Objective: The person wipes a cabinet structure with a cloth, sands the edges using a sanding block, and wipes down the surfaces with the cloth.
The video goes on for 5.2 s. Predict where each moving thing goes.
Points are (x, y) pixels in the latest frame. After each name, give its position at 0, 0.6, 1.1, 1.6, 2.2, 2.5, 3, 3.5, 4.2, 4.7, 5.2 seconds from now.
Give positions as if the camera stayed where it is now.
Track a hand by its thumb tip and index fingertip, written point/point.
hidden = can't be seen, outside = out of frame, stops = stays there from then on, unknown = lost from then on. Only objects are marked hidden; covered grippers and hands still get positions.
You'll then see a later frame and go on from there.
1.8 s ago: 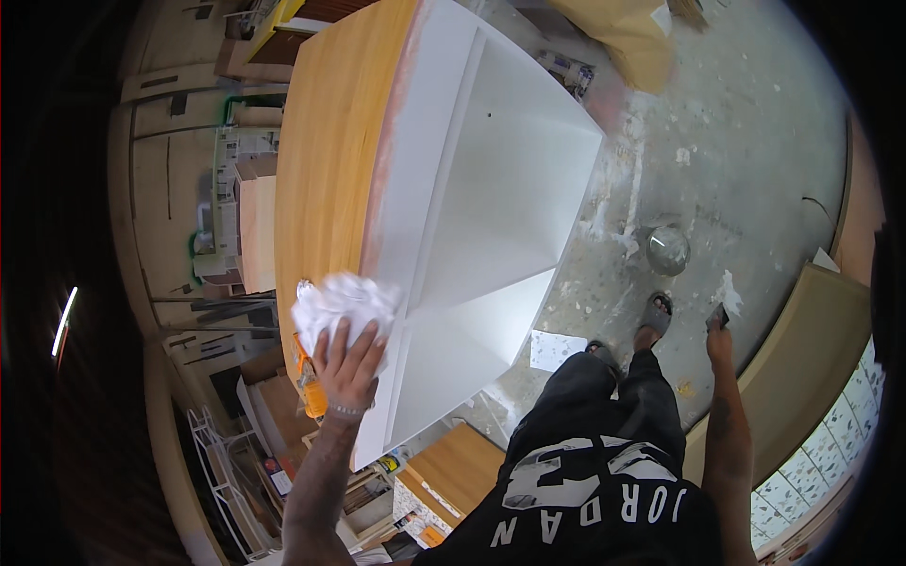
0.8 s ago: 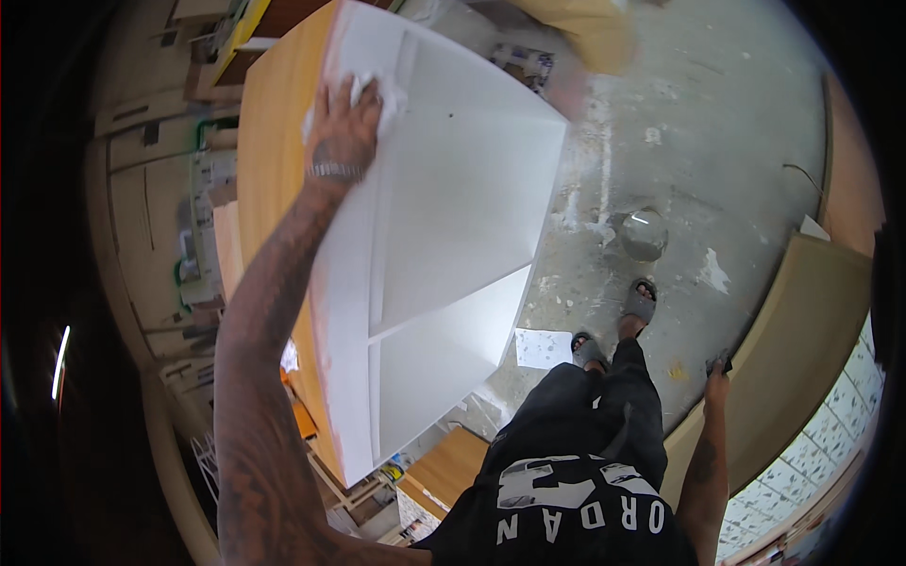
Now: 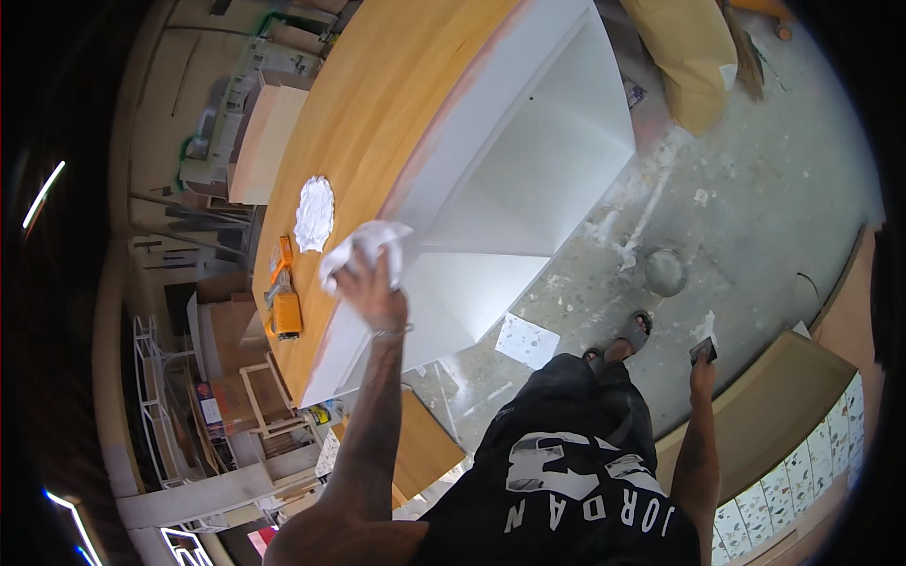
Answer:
crumpled white cloth: (365, 255) (396, 344) (395, 229) (685, 69) (394, 135) (476, 53) (539, 18) (371, 215) outside (370, 237) outside
black sanding block: (704, 351) (715, 385) (742, 359) (773, 331) (691, 278) hidden hidden hidden hidden hidden hidden
left hand: (383, 266)/(382, 241) (387, 350)/(388, 340) (422, 211)/(380, 235) (669, 52)/(660, 42) (414, 127)/(389, 120) (532, 38)/(524, 18) (561, 41)/(563, 22) (391, 172)/(366, 167) (579, 11)/outside (387, 213)/(369, 209) outside
right hand: (705, 350)/(700, 360) (714, 382)/(717, 382) (739, 355)/(733, 364) (775, 333)/(772, 334) (693, 289)/(690, 274) (684, 296)/(686, 291) unknown

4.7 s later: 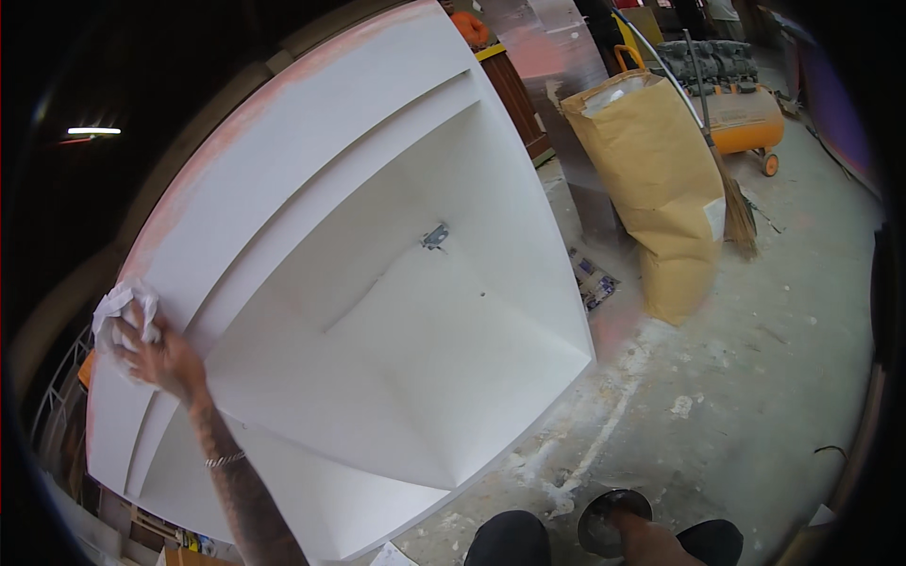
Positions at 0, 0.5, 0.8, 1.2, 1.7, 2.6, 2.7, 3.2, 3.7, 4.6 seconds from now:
crumpled white cloth: (125, 320) (354, 39) (432, 26) (134, 288) (188, 198) (147, 279) (189, 237) (132, 299) (317, 128) (177, 122)
black sanding block: hidden hidden hidden hidden hidden (654, 402) (637, 424) (628, 413) (670, 344) (512, 351)
left hand: (157, 312)/(136, 290) (424, 63)/(414, 33) (468, 66)/(467, 45) (179, 302)/(154, 278) (257, 194)/(232, 172) (185, 273)/(166, 255) (234, 233)/(219, 207) (173, 285)/(155, 259) (382, 135)/(378, 98) (158, 123)/(162, 119)

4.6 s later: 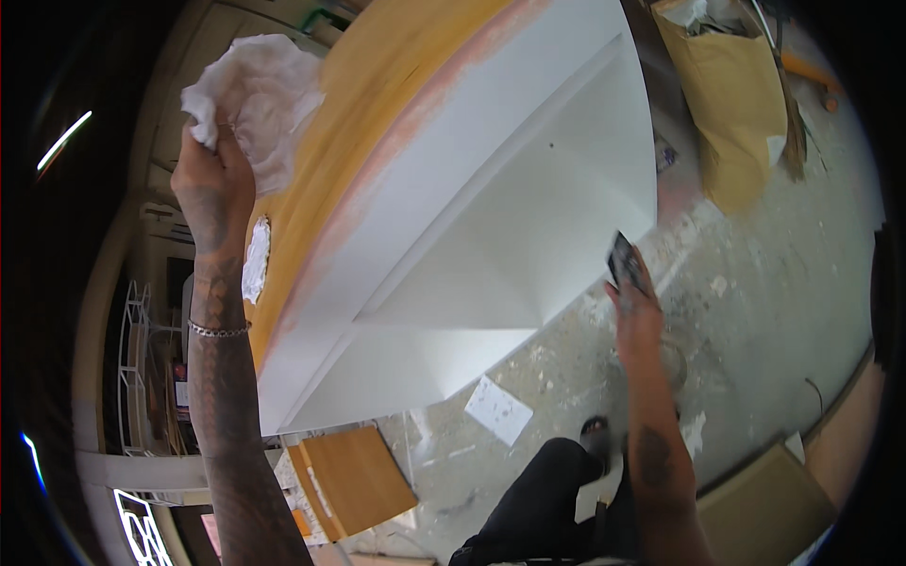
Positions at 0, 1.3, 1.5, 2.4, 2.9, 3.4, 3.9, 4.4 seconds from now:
crumpled white cloth: (255, 106) (337, 127) (336, 126) (343, 122) (346, 121) (331, 134) (333, 129) (344, 119)
black sanding block: (624, 265) (356, 251) (357, 243) (376, 218) (379, 209) (354, 234) (309, 309) (383, 195)
left hand: (231, 120)/(225, 110) (336, 135)/(359, 123) (332, 134)/(357, 121) (334, 132)/(357, 130) (335, 132)/(358, 129) (326, 139)/(350, 134) (326, 133)/(351, 130) (332, 129)/(357, 123)
right hand: (622, 277)/(632, 249) (311, 267)/(361, 233) (306, 270)/(358, 235) (314, 249)/(373, 214) (315, 243)/(376, 206) (315, 239)/(378, 201) (280, 307)/(323, 270) (314, 239)/(377, 205)

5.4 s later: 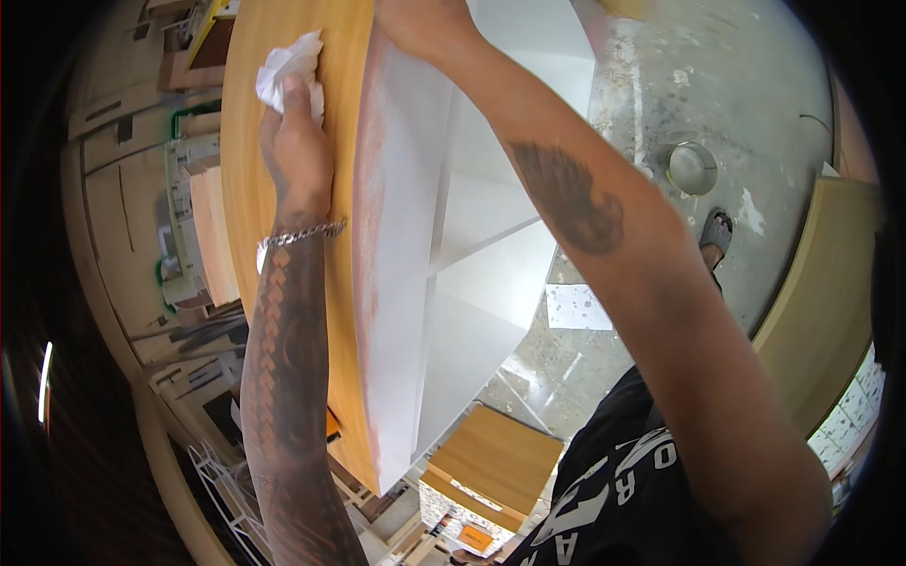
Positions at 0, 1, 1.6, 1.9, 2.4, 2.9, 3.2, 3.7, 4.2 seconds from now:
black sanding block: hidden (383, 207) (397, 92) (378, 274) (381, 328) (384, 208) (373, 82) (381, 79) (363, 81)
left hand: (290, 79)/(304, 72) (297, 64)/(310, 66) (297, 67)/(313, 72) (294, 69)/(308, 76) (291, 61)/(311, 39) (290, 66)/(313, 74) (286, 73)/(312, 74) (271, 89)/(299, 91) (266, 86)/(299, 83)
right hand: outside (349, 277)/(380, 200) (355, 129)/(407, 61) (342, 303)/(368, 225) (358, 354)/(369, 291) (346, 262)/(379, 185) (334, 148)/(387, 67) (334, 159)/(386, 77) (322, 142)/(379, 58)

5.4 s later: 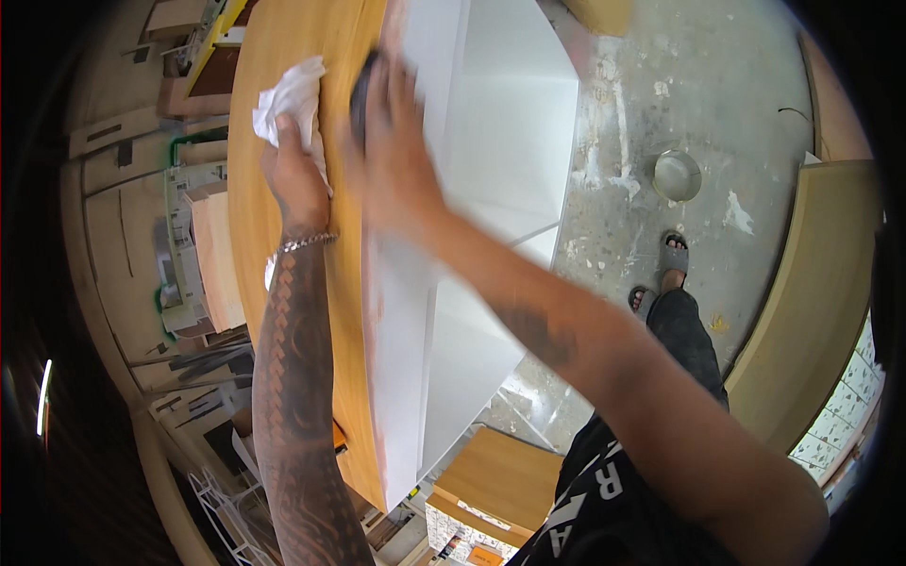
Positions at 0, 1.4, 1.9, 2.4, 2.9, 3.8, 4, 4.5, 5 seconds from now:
crumpled white cloth: (289, 106) (304, 116) (305, 118) (306, 119) (307, 121) (293, 101) (297, 80) hidden hidden
black sanding block: (374, 102) outside outside outside outside (379, 323) (374, 133) (382, 280) (375, 334)
left hand: (279, 109)/(297, 107) (292, 131)/(304, 121) unknown
right hand: (336, 132)/(389, 64) outside outside outside outside (352, 350)/(369, 277) (333, 199)/(381, 117) (347, 349)/(382, 279) (351, 370)/(376, 311)

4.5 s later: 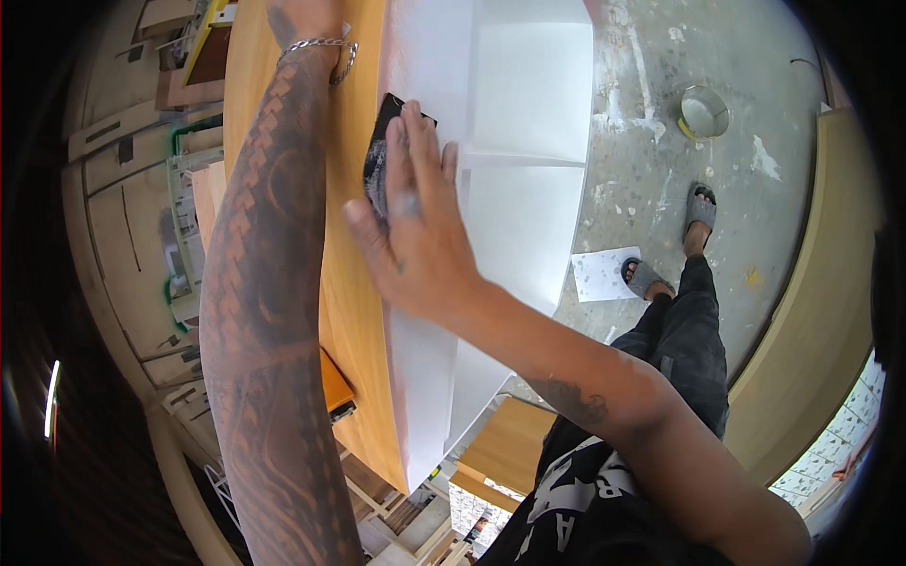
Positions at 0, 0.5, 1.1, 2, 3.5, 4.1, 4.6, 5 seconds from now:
black sanding block: (396, 156) (386, 233) (397, 179) (471, 142) (413, 153) (410, 205) (394, 168) (381, 138)
right hand: (348, 253)/(395, 158) (353, 285)/(388, 202) (355, 253)/(401, 166) (459, 179)/(463, 111) (367, 225)/(399, 151) (372, 245)/(401, 172) unknown

